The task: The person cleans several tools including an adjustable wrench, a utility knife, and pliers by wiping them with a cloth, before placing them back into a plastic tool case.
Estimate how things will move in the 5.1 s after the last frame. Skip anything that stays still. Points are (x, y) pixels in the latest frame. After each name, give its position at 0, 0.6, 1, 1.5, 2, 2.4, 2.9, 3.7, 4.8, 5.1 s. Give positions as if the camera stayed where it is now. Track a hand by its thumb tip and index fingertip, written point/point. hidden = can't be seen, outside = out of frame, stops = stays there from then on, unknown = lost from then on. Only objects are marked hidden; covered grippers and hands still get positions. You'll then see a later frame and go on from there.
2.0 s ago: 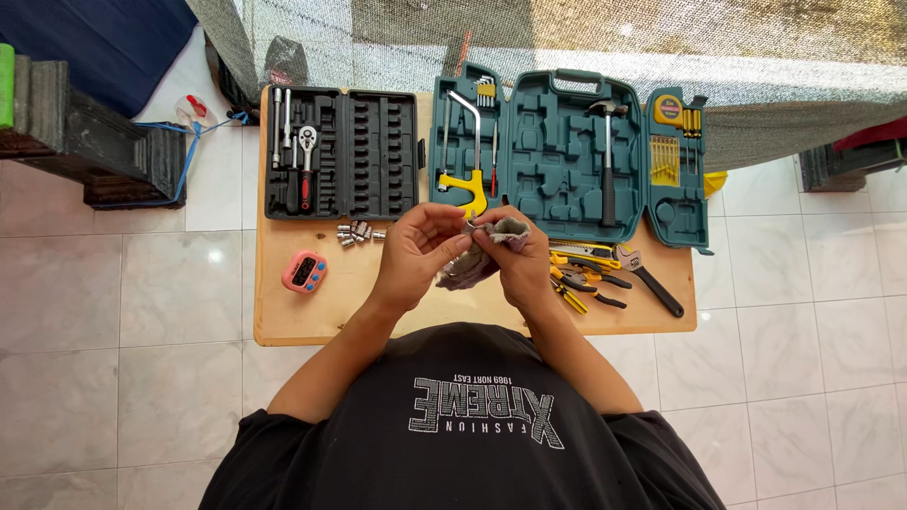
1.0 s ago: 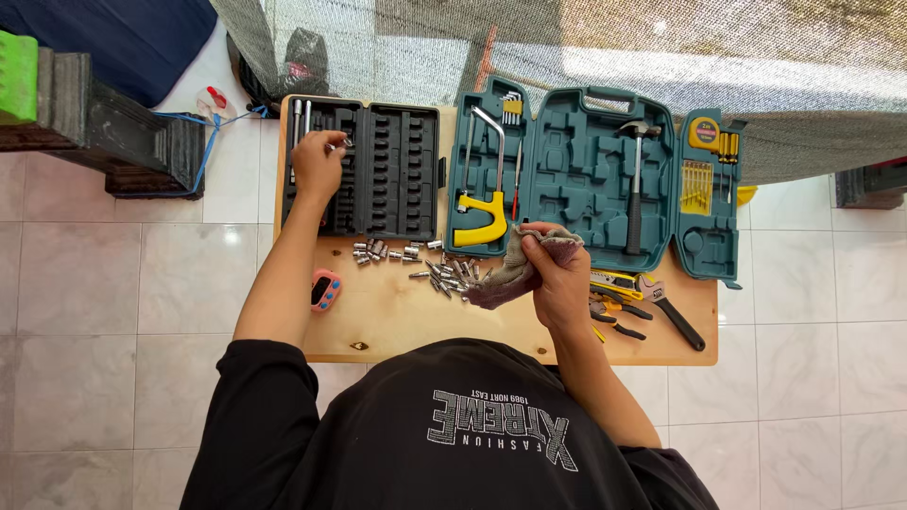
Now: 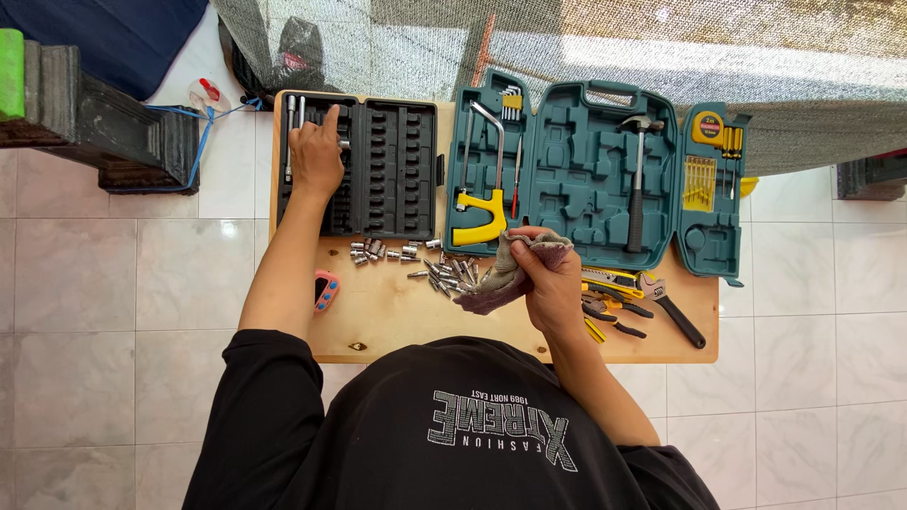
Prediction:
grey and mauve cloth: (506, 272) (515, 263) (502, 276) (493, 304) (579, 309) (778, 337) (779, 342) (730, 277) (586, 276) (570, 294)
black-handled adjustable wrench: (670, 310) (670, 310) (670, 310) (670, 310) (670, 310) (670, 310) (656, 307) (690, 274) (592, 263) (583, 262)
left hand: (332, 147)/(333, 107) (373, 154)/(371, 132) (488, 291)/(493, 266) (480, 298)/(482, 285) (515, 289)/(518, 268) (592, 310)/(594, 293) (628, 299)/(642, 291) (665, 278)/(677, 266) (568, 234)/(595, 231) (554, 229)/(583, 228)
right hand: (517, 246)/(514, 235) (528, 245)/(527, 224) (510, 268)/(505, 247) (506, 308)/(544, 236) (598, 313)/(592, 280) (789, 337)/(795, 318) (796, 344)/(795, 324) (709, 301)/(713, 274) (580, 287)/(573, 253) (573, 291)/(558, 272)

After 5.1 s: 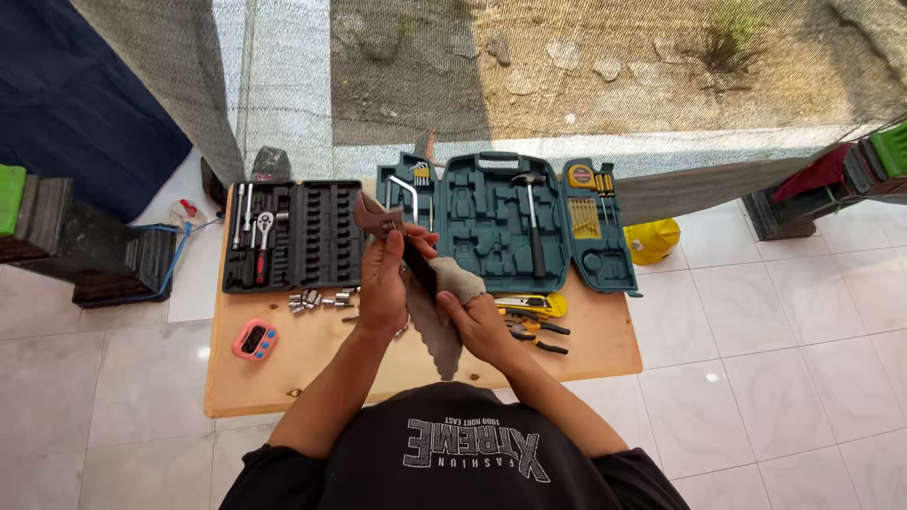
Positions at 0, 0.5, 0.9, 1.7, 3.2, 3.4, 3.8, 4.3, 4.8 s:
grey and mauve cloth: (445, 300) (477, 231) (462, 239) (461, 254) (467, 261) (471, 265) (451, 268) (424, 278) (419, 311)
black-handled adjustable wrench: (407, 249) (412, 291) (420, 302) (412, 303) (440, 301) (440, 301) (412, 306) (384, 288) (359, 290)
left hand: (391, 234)/(419, 234) (415, 263)/(432, 278) (422, 276)/(440, 288) (426, 282)/(434, 298) (450, 298)/(448, 318) (452, 299)/(450, 316) (418, 280)/(433, 300) (372, 274)/(396, 269) (333, 270)/(364, 277)
right hand: (441, 294)/(435, 285) (485, 265)/(482, 252) (464, 271)/(454, 274) (468, 280)/(459, 279) (469, 264)/(460, 251) (460, 269)/(462, 247) (457, 282)/(445, 273) (422, 302)/(411, 279) (403, 329)/(404, 313)

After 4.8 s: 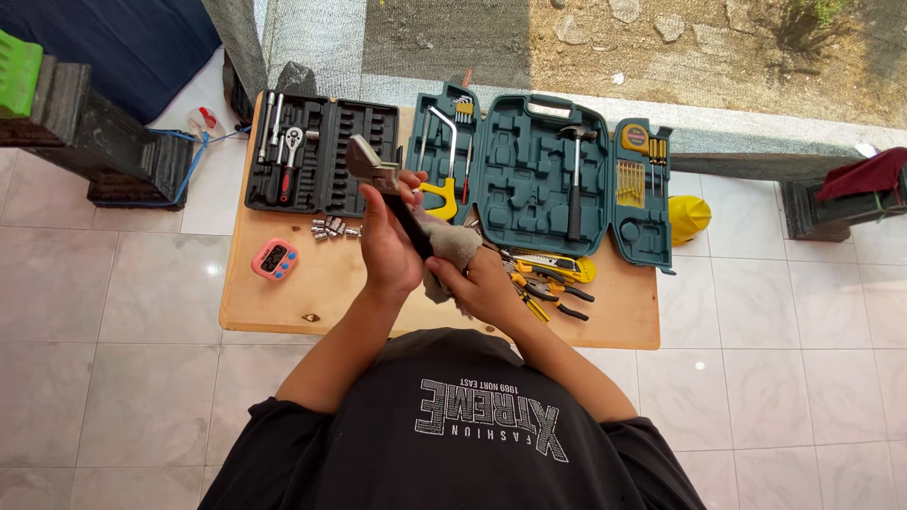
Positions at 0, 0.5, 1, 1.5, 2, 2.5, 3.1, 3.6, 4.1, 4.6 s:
grey and mauve cloth: (449, 249) (479, 232) (493, 213) (434, 190) (453, 184) (458, 172) (470, 182) (479, 184) (467, 196) (445, 251)
black-handled adjustable wrench: (401, 213) (430, 186) (360, 184) (430, 214) (440, 218) (440, 209) (488, 180) (483, 181) (487, 153) (425, 199)
left hand: (372, 190)/(402, 203) (425, 201)/(440, 177) (347, 188)/(370, 171) (422, 217)/(442, 206) (439, 222)/(459, 220) (435, 213)/(449, 208) (459, 241)/(469, 229) (456, 244)/(468, 236) (422, 222)/(430, 217) (417, 185)/(445, 190)
right hand: (432, 265)/(433, 249) (464, 229)/(458, 210) (495, 218)/(492, 198) (422, 234)/(426, 181) (435, 223)/(457, 160) (448, 213)/(459, 169) (489, 211)/(495, 171) (528, 189)/(500, 167) (475, 211)/(475, 195) (455, 252)/(444, 242)

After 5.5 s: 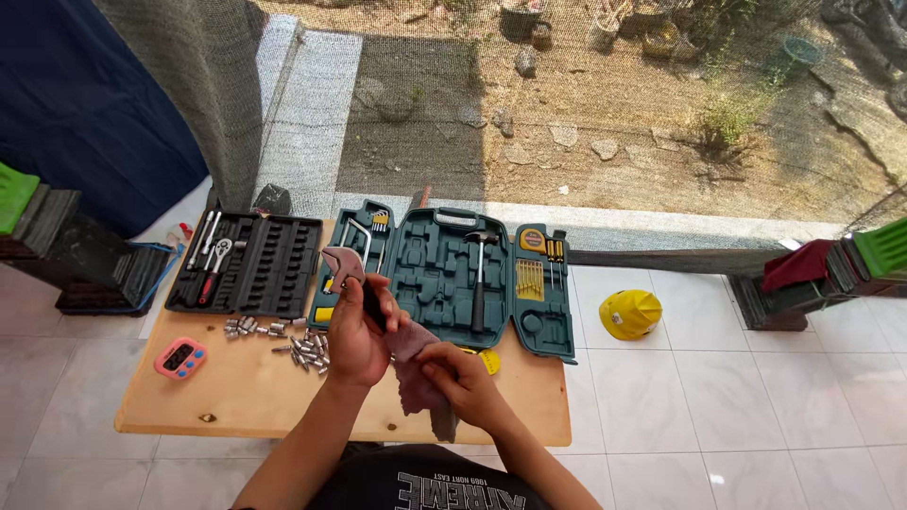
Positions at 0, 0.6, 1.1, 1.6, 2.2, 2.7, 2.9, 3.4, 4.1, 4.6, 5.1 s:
grey and mauve cloth: (418, 371) (429, 387) (403, 374) (409, 366) (398, 357) (392, 362) (391, 362) (410, 356) (440, 297) (448, 296) (449, 279)
black-handled adjustable wrench: (370, 300) (369, 319) (342, 303) (369, 292) (345, 277) (355, 289) (343, 285) (357, 267) (429, 312) (426, 323) (411, 309)
left hand: (346, 280)/(383, 285) (341, 298)/(379, 300) (315, 283)/(350, 286) (346, 270)/(378, 279) (322, 256)/(354, 262) (338, 272)/(367, 279) (322, 265)/(355, 270) (359, 279)/(372, 259) (432, 334)/(433, 310) (425, 343)/(427, 321) (417, 329)/(415, 316)
right hand: (428, 369)/(422, 358) (436, 378)/(435, 345) (413, 370)/(411, 337) (409, 351)/(413, 324) (401, 343)/(400, 318) (393, 340)/(391, 324) (391, 348)/(388, 330) (416, 320)/(408, 320) (466, 271)/(459, 255) (459, 280)/(464, 277) (477, 276)/(458, 263)

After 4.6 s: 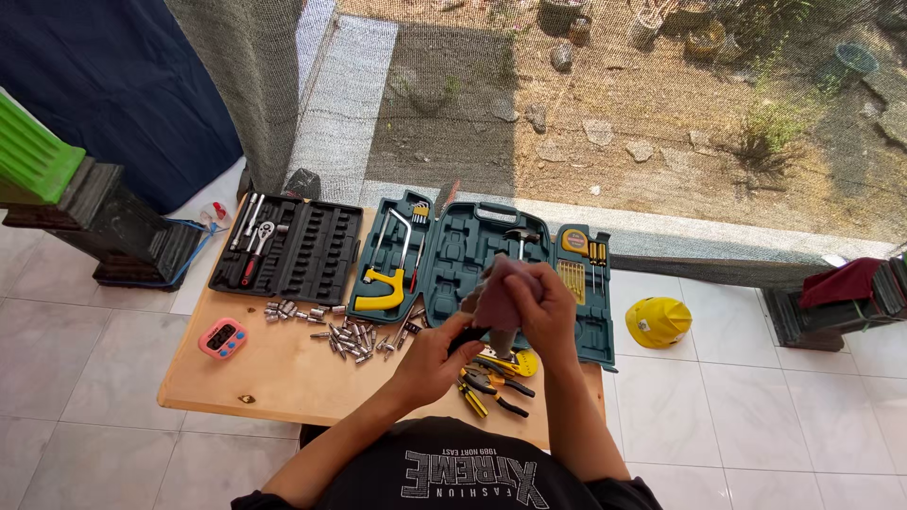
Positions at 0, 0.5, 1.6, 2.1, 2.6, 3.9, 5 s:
grey and mauve cloth: (499, 297) (500, 280) (465, 303) (444, 358) (454, 358) (499, 272) (495, 298)
black-handled adjustable wrench: (479, 323) (464, 309) (486, 285) (431, 315) (370, 289) (456, 290) (477, 328)
left hand: (478, 343)/(480, 321) (469, 329)/(467, 316) (468, 332)/(476, 321) (433, 302)/(451, 292) (337, 265)/(357, 262) (452, 308)/(464, 288) (481, 343)/(480, 311)
right hand: (511, 282)/(515, 279) (529, 279)/(508, 265) (480, 304)/(467, 291) (441, 335)/(437, 333) (447, 343)/(436, 341) (507, 296)/(508, 262) (502, 286)/(491, 268)

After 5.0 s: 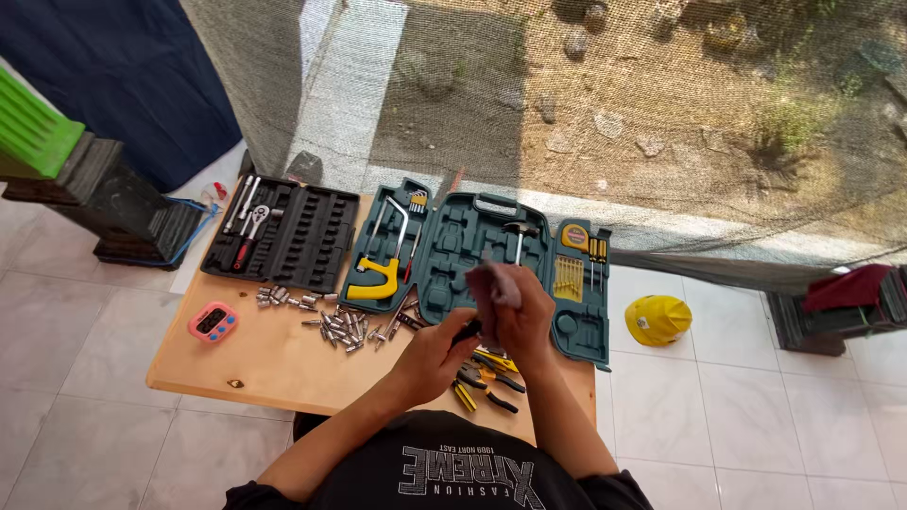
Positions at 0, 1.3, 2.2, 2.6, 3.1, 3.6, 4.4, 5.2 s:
grey and mauve cloth: (492, 295) (492, 321) (525, 324) (536, 305) (528, 291) (519, 279) stops
black-handled adjustable wrench: (472, 324) (484, 276) (532, 280) (535, 277) stops
left hand: (475, 339)/(476, 307) (481, 334)/(485, 331) (498, 320)/(499, 288) (497, 326)/(498, 292) (498, 326)/(499, 291) (499, 325)/(500, 291) (500, 325)/(501, 291) (495, 317)/(497, 285)
right hand: (499, 282)/(490, 264) (477, 316)/(472, 314) (533, 290)/(531, 295) (532, 297)/(541, 298) (538, 302)/(535, 275) (532, 304)/(531, 263) (535, 305)/(534, 258) (531, 299)/(533, 263)

